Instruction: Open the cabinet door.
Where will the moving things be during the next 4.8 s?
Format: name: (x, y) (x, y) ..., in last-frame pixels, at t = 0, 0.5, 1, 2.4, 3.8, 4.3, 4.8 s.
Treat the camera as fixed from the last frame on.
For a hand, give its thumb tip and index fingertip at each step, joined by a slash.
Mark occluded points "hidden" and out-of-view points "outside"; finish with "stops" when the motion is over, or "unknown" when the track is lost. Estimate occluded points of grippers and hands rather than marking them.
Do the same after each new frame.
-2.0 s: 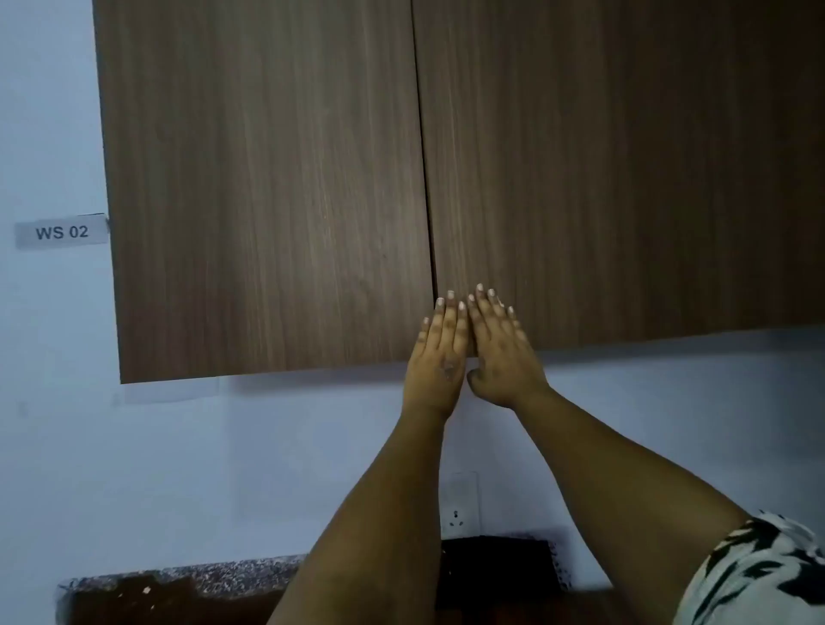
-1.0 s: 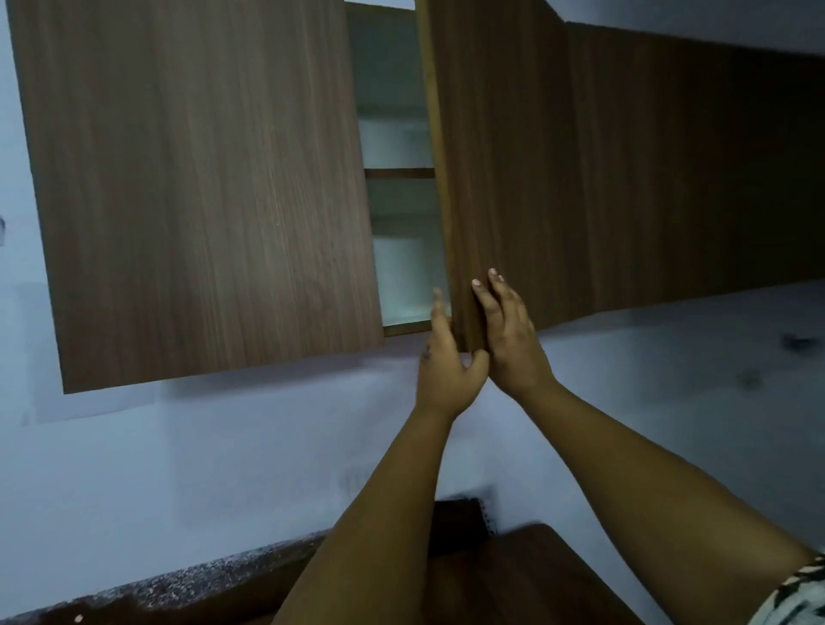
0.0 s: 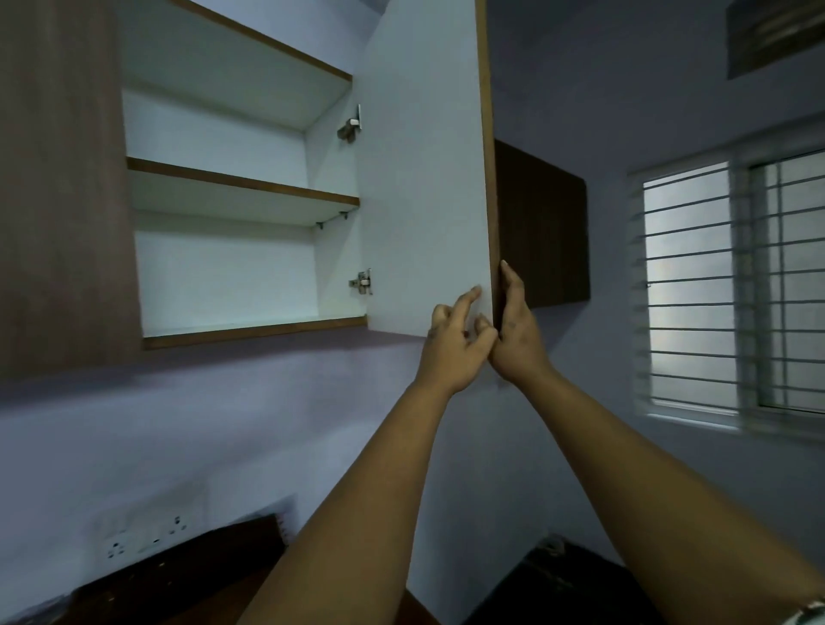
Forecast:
wooden cabinet door with white inside: (427, 167) (470, 171) (472, 177) (427, 210) stops
wooden cabinet door with white inside: (64, 180) (64, 180) (64, 180) outside outside hidden hidden
left hand: (486, 315)/(477, 283) (555, 322)/(541, 300) (526, 326)/(497, 293) (46, 367)/(54, 307) outside unknown
right hand: (473, 309)/(505, 262) (541, 309)/(556, 280) (533, 327)/(553, 283) (90, 317)/(160, 277) outside unknown

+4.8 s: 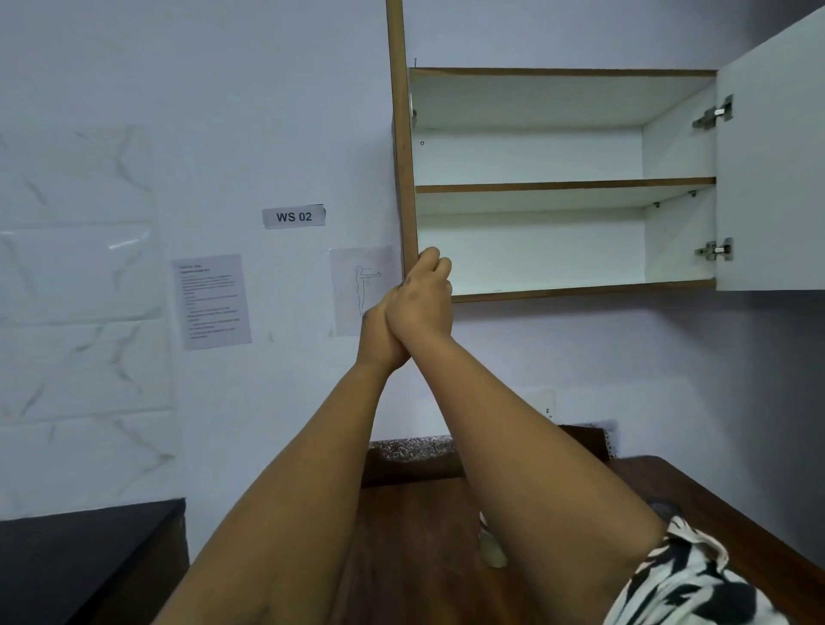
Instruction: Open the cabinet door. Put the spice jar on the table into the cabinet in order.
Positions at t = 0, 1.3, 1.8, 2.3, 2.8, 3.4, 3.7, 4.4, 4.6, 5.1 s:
wooden cabinet door with white inside: (402, 148) (406, 305) stops
glass cinnamon jar with silver lid: (551, 546) (551, 546) (551, 546) (540, 553) (522, 461) (516, 434) (516, 428) (517, 424) (516, 424) (510, 410)
left hand: (407, 306)/(418, 310) (583, 508)/(543, 485) (560, 586)/(522, 559) (523, 546)/(501, 530) (538, 484)/(513, 459) (532, 452)/(503, 431) (534, 442)/(503, 425) (530, 437)/(509, 427) (531, 438)/(507, 427) (523, 421)/(501, 411)
right hand: (410, 290)/(421, 265) (639, 467)/(649, 463) (591, 569)/(597, 541) (535, 556)/(527, 529) (512, 416)/(518, 432) (514, 420)/(506, 414) (510, 410)/(504, 414) (509, 405)/(508, 408) (507, 402)/(505, 407) (513, 391)/(500, 395)

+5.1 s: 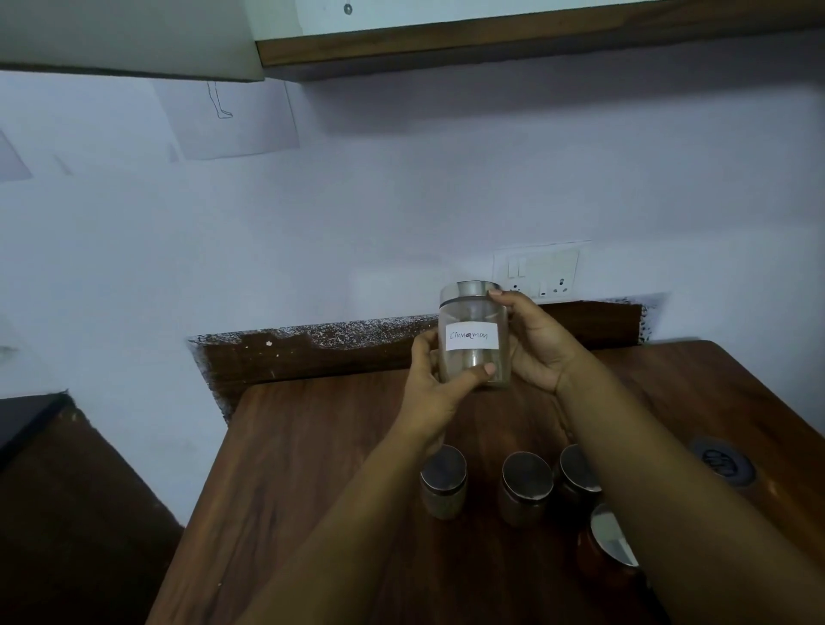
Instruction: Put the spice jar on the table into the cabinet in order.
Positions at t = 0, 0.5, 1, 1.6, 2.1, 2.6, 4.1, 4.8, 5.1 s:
glass cinnamon jar with silver lid: (473, 335) (454, 262) outside outside outside stops
left hand: (494, 373)/(456, 333) (478, 324)/(426, 242) outside (372, 77)/(342, 36) (383, 94)/(344, 39) (381, 88)/(344, 40) (397, 146)/(340, 56) (435, 463)/(394, 441) (427, 494)/(393, 478)
right hand: (487, 293)/(459, 300) (450, 310)/(451, 240) outside (332, 30)/outside (290, 32)/(330, 12) (285, 28)/(326, 18) (378, 25)/(396, 40) (443, 458)/(455, 405) (421, 502)/(435, 447)

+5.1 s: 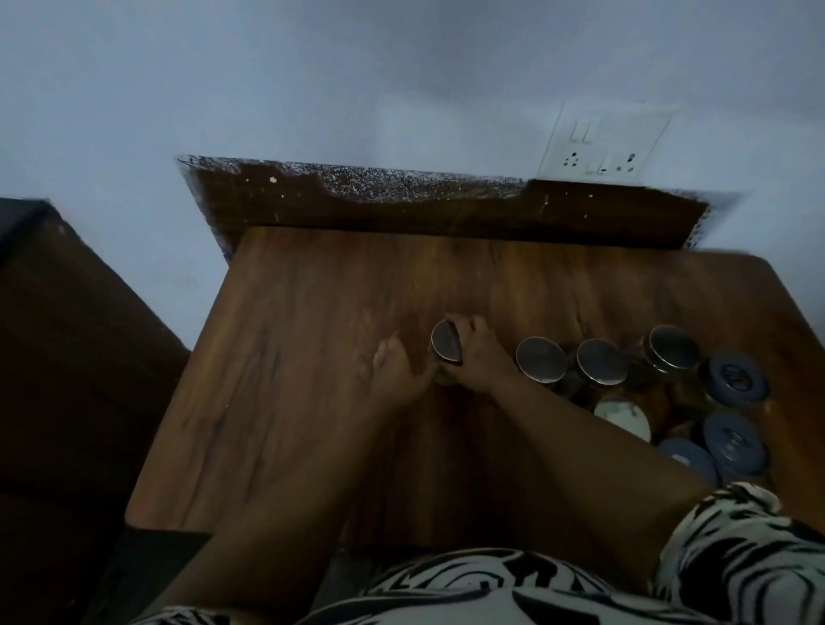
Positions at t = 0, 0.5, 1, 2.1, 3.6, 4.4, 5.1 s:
glass jar of green fennel seeds: (449, 350) (460, 334) (496, 295) (596, 270) (674, 213) hidden outside
left hand: (437, 361)/(401, 340) (428, 327)/(433, 336) (489, 303)/(475, 296) (617, 334)/(558, 250) (663, 285)/(608, 170) unknown
right hand: (430, 367)/(451, 318) (464, 267)/(463, 297) (488, 243)/(480, 256) (582, 244)/(562, 227) (655, 250)/(631, 170) unknown

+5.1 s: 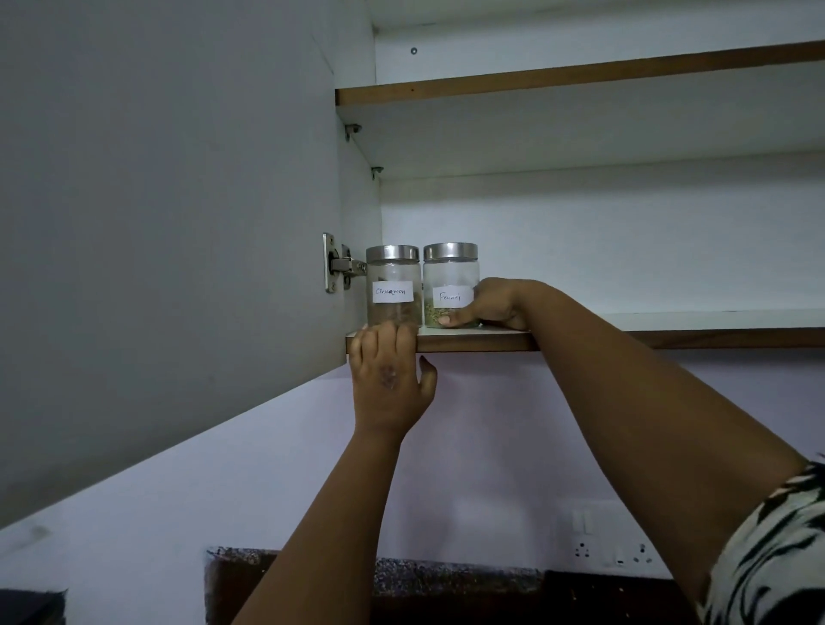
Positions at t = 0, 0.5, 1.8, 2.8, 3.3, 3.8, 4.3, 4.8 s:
glass cinnamon jar with silver lid: hidden hidden outside outside outside outside outside (663, 616)
left hand: (417, 362)/(405, 341) (420, 369)/(406, 345) outside outside outside outside outside outside/(578, 546)
right hand: (434, 329)/(445, 314) (468, 319)/(502, 304) outside outside outside outside outside outside/(635, 514)

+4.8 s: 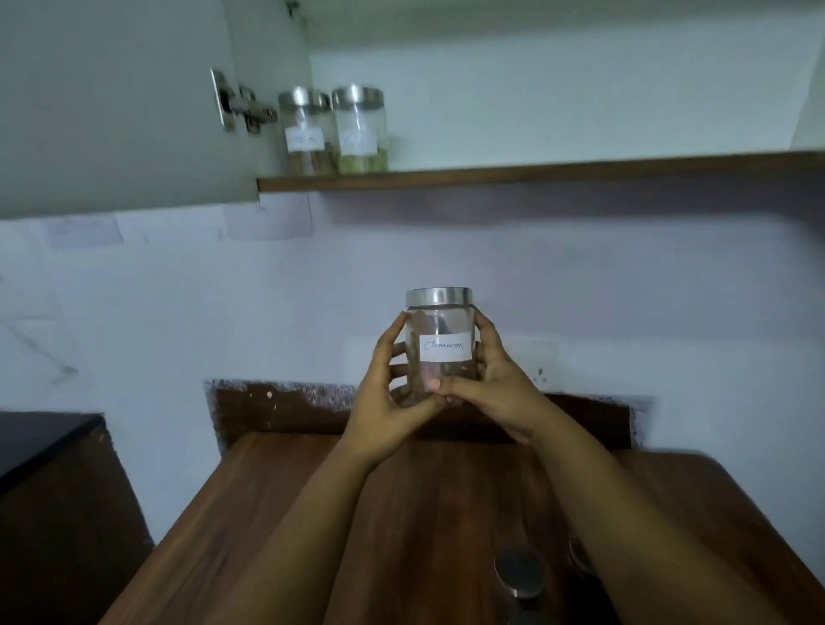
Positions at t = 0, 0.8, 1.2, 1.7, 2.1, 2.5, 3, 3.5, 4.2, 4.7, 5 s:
glass cinnamon jar with silver lid: (441, 344) (430, 128) (415, 136) (410, 136) (412, 137) (412, 137) hidden hidden hidden hidden hidden
glass jar of red chilli powder: (523, 616) (523, 616) (523, 616) (523, 616) (523, 616) (523, 616) (523, 616) outside (494, 524) (479, 485) (478, 477)
left hand: (451, 393)/(407, 316) (396, 196)/(355, 184) (369, 205)/(357, 184) (362, 206)/(357, 182) (364, 213)/(357, 183) (401, 269)/(372, 229) (486, 580)/(465, 533) outside (495, 535)/(492, 520) (499, 517)/(466, 475) (486, 512)/(479, 480)
right hand: (430, 384)/(462, 304) (416, 169)/(451, 126) (400, 173)/(441, 138) (399, 176)/(439, 135) (409, 164)/(460, 112) (461, 275)/(479, 228) (530, 527)/(553, 502) outside/(530, 619) (487, 496)/(487, 478) (468, 456)/(483, 444) (473, 444)/(476, 439)

